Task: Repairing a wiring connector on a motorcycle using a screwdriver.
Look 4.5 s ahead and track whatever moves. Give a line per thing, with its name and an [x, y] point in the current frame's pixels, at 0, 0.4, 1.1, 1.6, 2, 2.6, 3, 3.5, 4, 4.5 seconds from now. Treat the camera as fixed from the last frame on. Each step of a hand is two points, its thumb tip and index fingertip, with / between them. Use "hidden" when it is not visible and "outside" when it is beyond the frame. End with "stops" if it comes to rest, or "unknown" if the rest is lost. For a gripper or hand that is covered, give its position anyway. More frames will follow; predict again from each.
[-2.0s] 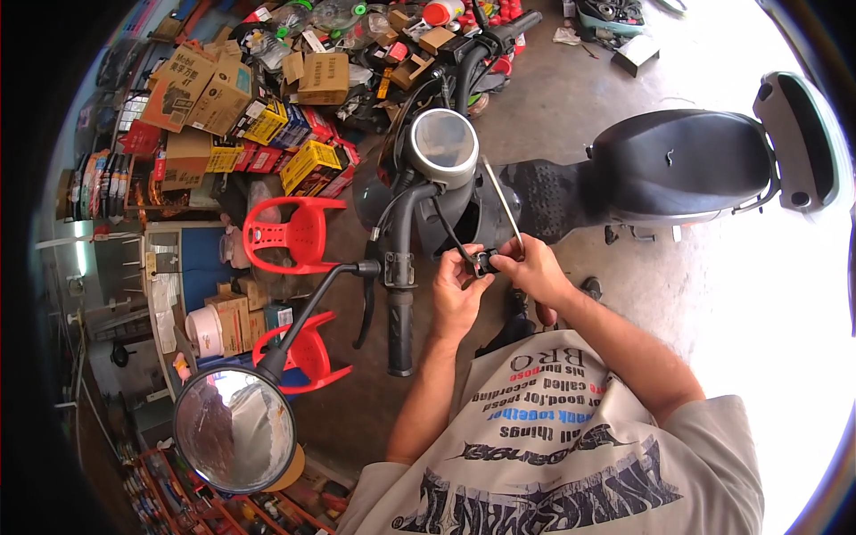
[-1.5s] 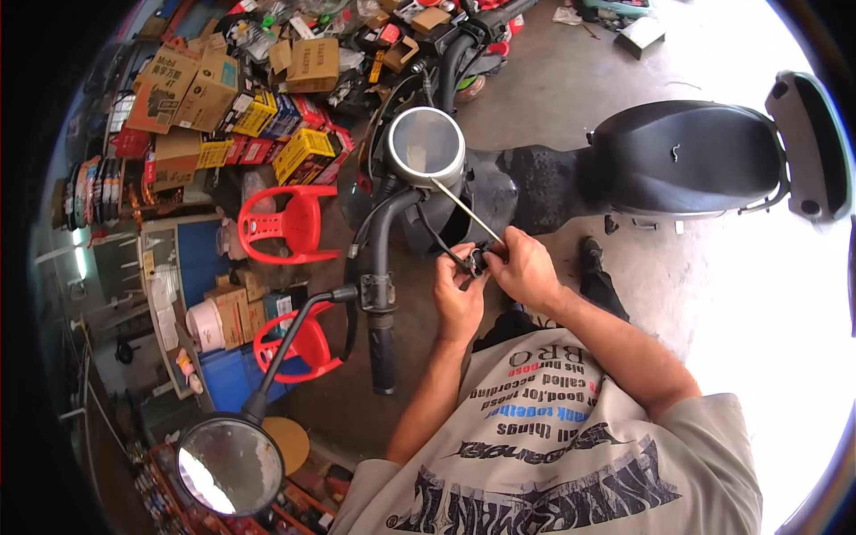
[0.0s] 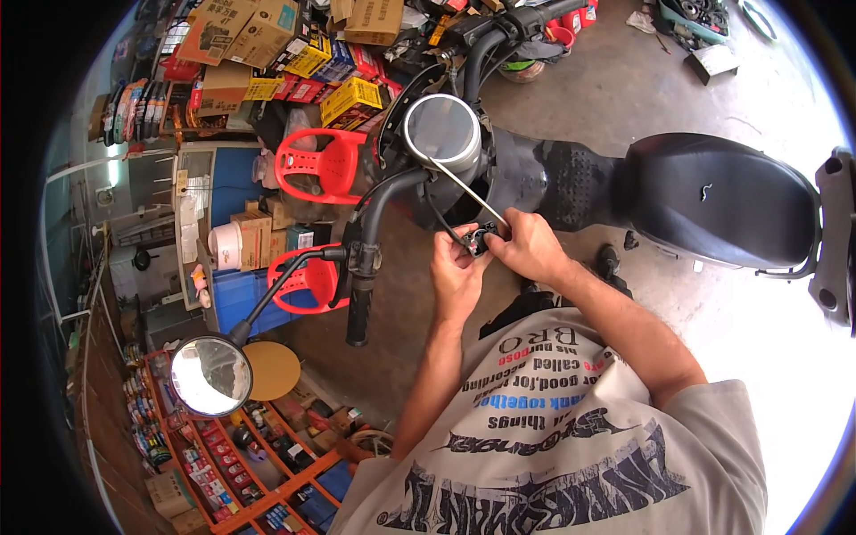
long screwdriver with red handle: [500, 219] [502, 225] [497, 224] [492, 235] [486, 240] [486, 245] [494, 240] [495, 246] [488, 237] [490, 245]
black wired switch housing: [479, 241] [477, 248] [468, 250] [468, 256] [467, 259] [462, 260] stops
left hand: [496, 250]/[470, 230] [489, 259]/[467, 237] [479, 263]/[457, 239] [475, 271]/[454, 243] [470, 269]/[452, 244] [468, 274]/[450, 246] [469, 275]/[453, 244] [470, 275]/[456, 246] [473, 279]/[455, 250] [471, 282]/[456, 252]
right hand: [494, 239]/[510, 238] [490, 242]/[507, 240] [487, 250]/[499, 242] [484, 256]/[483, 246] [478, 253]/[477, 244] [479, 255]/[472, 250] [484, 266]/[474, 250] [480, 262]/[474, 249] stops

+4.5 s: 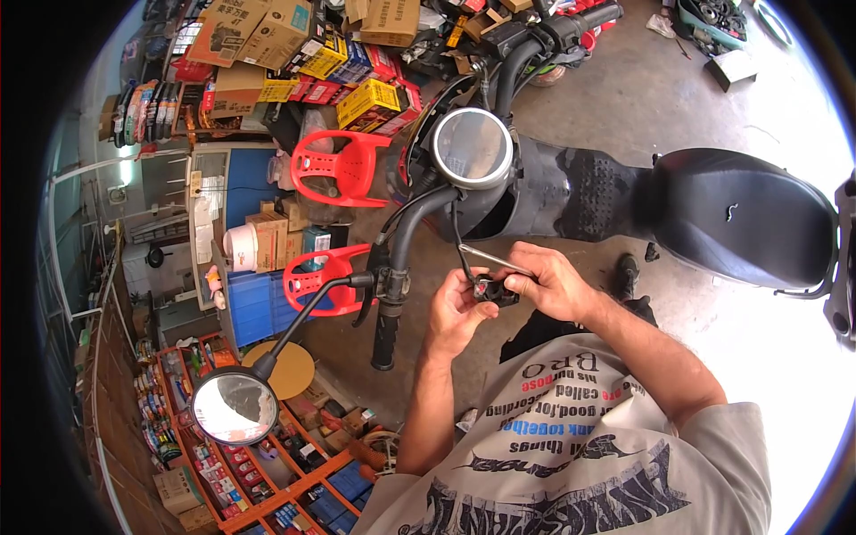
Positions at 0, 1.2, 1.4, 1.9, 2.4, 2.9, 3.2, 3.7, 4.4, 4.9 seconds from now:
right hand: [507, 283]/[503, 277] [494, 293]/[504, 292] [499, 296]/[505, 296] [497, 300]/[503, 294] [498, 291]/[503, 293] [498, 291]/[504, 293] [492, 291]/[499, 293] [512, 292]/[506, 286] [507, 291]/[517, 274] [508, 290]/[517, 273]

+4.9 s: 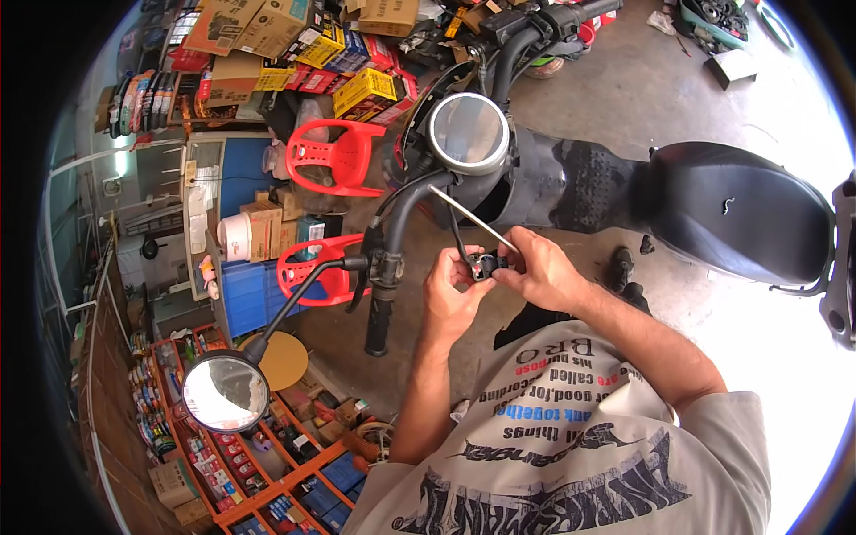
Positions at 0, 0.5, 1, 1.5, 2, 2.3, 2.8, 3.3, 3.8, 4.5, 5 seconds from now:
long screwdriver with red handle: [508, 245] [502, 247] [499, 253] [493, 260] [517, 256] [516, 239] [509, 231] [504, 233] [504, 239] [525, 249] [542, 232]
right hand: [504, 275]/[513, 258] [508, 277]/[507, 251] [508, 275]/[507, 250] [504, 268]/[502, 248] [515, 266]/[511, 252] [511, 269]/[517, 250] [496, 270]/[507, 246] [499, 269]/[495, 252] [499, 274]/[497, 254] [510, 273]/[505, 261] [521, 243]/[508, 255]

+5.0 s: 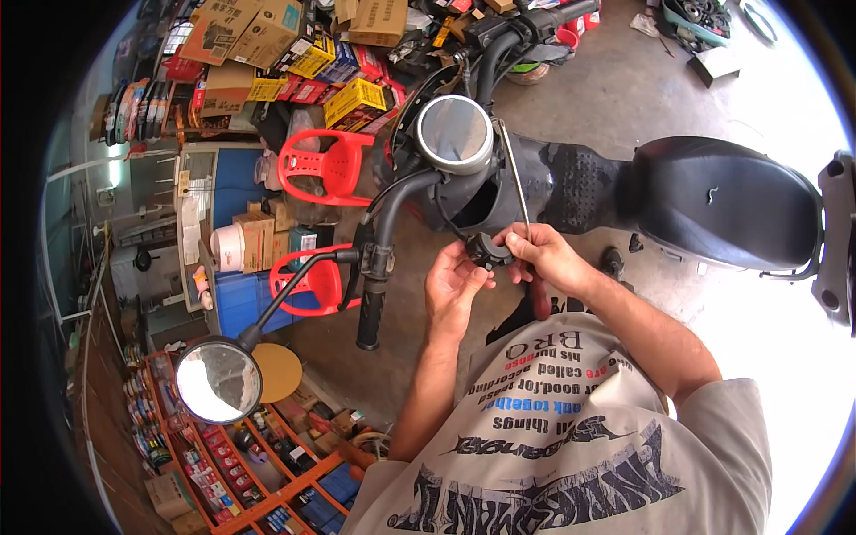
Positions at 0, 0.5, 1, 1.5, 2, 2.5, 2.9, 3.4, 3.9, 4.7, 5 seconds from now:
long screwdriver with red handle: [527, 226] [517, 233] [509, 248] [500, 250] [488, 262] [491, 246] [503, 245] [499, 252] [511, 242] [509, 237] [514, 235]
black wired switch housing: [488, 250] [482, 257] [476, 275] [472, 277] [475, 278] [479, 269] [470, 270] [470, 268] [473, 258] [473, 249] [474, 248]
left hand: [485, 266]/[475, 240] [483, 273]/[468, 243] [474, 282]/[468, 264] [468, 285]/[464, 282] [470, 286]/[461, 277] [467, 277]/[457, 264] [459, 279]/[450, 261] [460, 281]/[453, 252] [478, 271]/[463, 245] [480, 263]/[463, 238] [479, 263]/[461, 238]
right hand: [507, 237]/[496, 250] [496, 243]/[490, 253] [491, 282]/[492, 266] [487, 295]/[487, 268] [485, 298]/[479, 265] [485, 290]/[476, 257] [487, 278]/[494, 264] [482, 274]/[497, 275] [487, 265]/[497, 265] [493, 258]/[498, 249] [494, 254]/[503, 249]

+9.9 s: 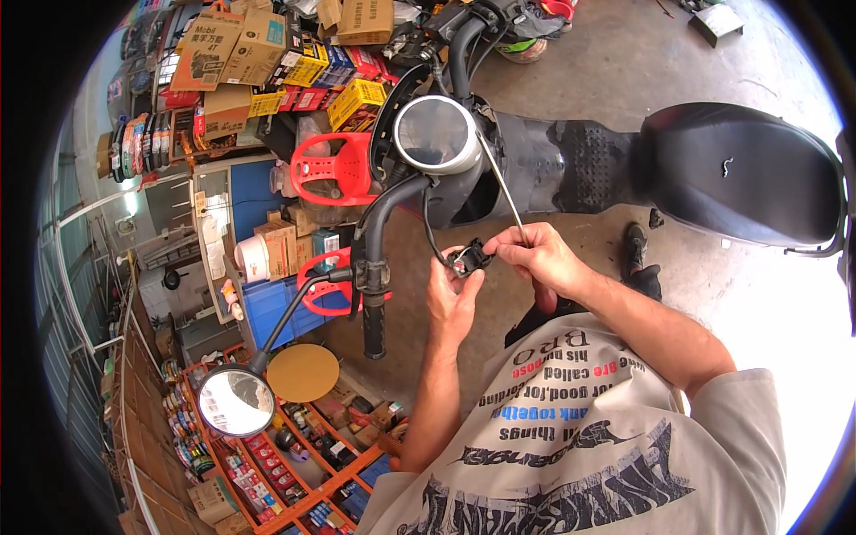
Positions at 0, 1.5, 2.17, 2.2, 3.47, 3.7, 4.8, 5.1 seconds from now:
long screwdriver with red handle: [522, 231] [505, 235] [507, 221] [508, 222] [544, 213] stops
black wired switch housing: [471, 258] [466, 265] [466, 243] [466, 241] [497, 220] [506, 212] stops
left hand: [478, 272]/[461, 249] [468, 276]/[468, 259] [442, 247]/[462, 235] [443, 245]/[461, 234] [497, 223]/[496, 216] [507, 212]/[510, 210] [505, 221]/[491, 207] [506, 220]/[489, 206]
right hand: [504, 251]/[492, 253] [493, 268]/[484, 249] [488, 236]/[480, 231] [487, 238]/[479, 230] [511, 239]/[525, 216] [520, 231]/[533, 217] [519, 221]/[522, 224] [523, 220]/[519, 217]

